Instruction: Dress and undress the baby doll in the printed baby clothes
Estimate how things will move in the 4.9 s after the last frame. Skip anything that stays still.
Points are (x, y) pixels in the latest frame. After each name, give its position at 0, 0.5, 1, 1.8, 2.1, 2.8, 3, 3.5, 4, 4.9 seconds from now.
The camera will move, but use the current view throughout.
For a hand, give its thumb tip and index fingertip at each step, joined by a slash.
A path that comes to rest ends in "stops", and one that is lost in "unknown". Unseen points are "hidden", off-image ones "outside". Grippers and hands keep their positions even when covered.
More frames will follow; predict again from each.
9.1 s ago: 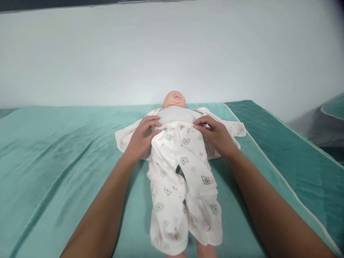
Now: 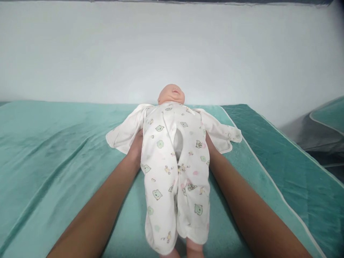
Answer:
white printed baby pants: (176, 166) (178, 165) (177, 163) (173, 161) (173, 160) (173, 162) (173, 163) (173, 168) (172, 185) (176, 181)
baby doll: (175, 136) (176, 137) (175, 136) (172, 137) (171, 136) (172, 141) (173, 149) stops

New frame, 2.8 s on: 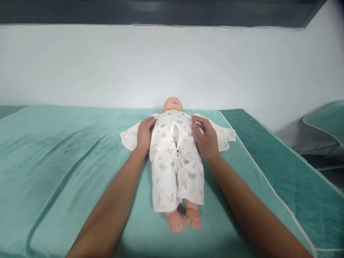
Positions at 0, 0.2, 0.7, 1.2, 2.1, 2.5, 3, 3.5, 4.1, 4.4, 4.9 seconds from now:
white printed baby pants: (176, 158) (177, 167) (178, 178) (174, 216) (180, 198) (177, 194) (175, 207) (174, 195) (173, 208) (175, 207) (170, 216)
left hand: (155, 126)/(159, 121) (152, 142)/(155, 135) (143, 147)/(149, 144) stops
right hand: (195, 127)/(192, 121) (184, 188)/(180, 179) (173, 200)/(172, 197) (169, 232)/(159, 234) (204, 213)/(199, 209) (209, 236)/(206, 238) (200, 228)/(195, 228) (184, 224)/(175, 222) (199, 245)/(184, 242) (194, 230)/(187, 234) (197, 256)/(188, 257)

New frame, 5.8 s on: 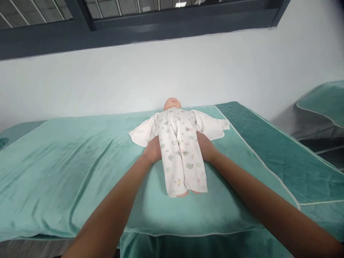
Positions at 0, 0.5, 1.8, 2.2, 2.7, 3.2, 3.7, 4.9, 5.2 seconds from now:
white printed baby pants: (180, 149) (180, 148) (177, 158) stops
white printed baby shirt: (177, 125) (177, 125) (177, 133) (173, 134) (173, 136) (175, 131) (175, 135) stops
baby doll: (178, 135) (177, 134) (176, 142) stops
left hand: (169, 147)/(170, 141) (168, 145)/(168, 138) (140, 144)/(139, 138) (139, 144)/(137, 138) (140, 140)/(139, 140) (164, 125)/(162, 127) (159, 115)/(163, 118) (172, 105)/(171, 106) (173, 106)/(171, 107)
right hand: (189, 145)/(188, 144) (186, 147)/(183, 142) (212, 132)/(216, 135) (186, 141)/(180, 142) (174, 113)/(181, 117) (179, 111)/(182, 115) (173, 114)/(179, 116) (173, 105)/(173, 108) (175, 107)/(173, 107)

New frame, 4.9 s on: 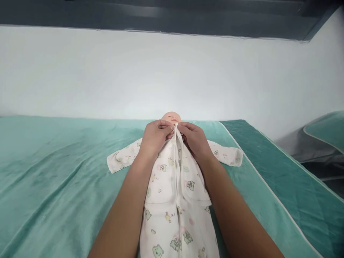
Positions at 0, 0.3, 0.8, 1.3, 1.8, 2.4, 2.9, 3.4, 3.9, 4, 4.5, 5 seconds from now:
white printed baby shirt: (177, 166) (177, 167) (177, 167) (177, 168) (176, 168) (176, 168) (179, 171) (178, 171) (179, 172) stops
left hand: (176, 127)/(174, 128) (177, 129)/(175, 129) (176, 129)/(173, 128) (177, 132)/(173, 126) (174, 136)/(176, 128) (175, 133)/(176, 134) (171, 144)/(173, 147) (178, 146)/(174, 149) (180, 146)/(178, 148) (179, 146)/(177, 146) (175, 151)/(176, 146) (179, 172)/(175, 175)
right hand: (178, 127)/(176, 130) (179, 130)/(176, 129) (173, 134)/(176, 132) (172, 136)/(176, 130) (172, 138)/(175, 130) (177, 135)/(177, 127) (177, 161)/(188, 163) (180, 148)/(181, 149) (179, 152)/(180, 148) (178, 154)/(180, 148) (177, 167)/(182, 158) (183, 171)/(198, 183)

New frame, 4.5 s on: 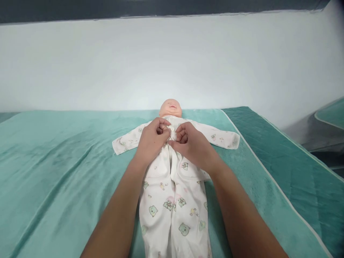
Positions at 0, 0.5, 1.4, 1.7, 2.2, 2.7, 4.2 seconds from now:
left hand: (170, 131)/(171, 127) (171, 147)/(168, 151) (173, 143)/(171, 145) (173, 144)/(170, 144) (171, 149)/(169, 145) (167, 151)/(172, 147) (167, 124)/(172, 118)
right hand: (171, 144)/(176, 137) (176, 147)/(188, 156) (172, 135)/(178, 150) (171, 134)/(176, 147) (169, 136)/(173, 147) (182, 130)/(186, 140) (174, 128)/(171, 121)

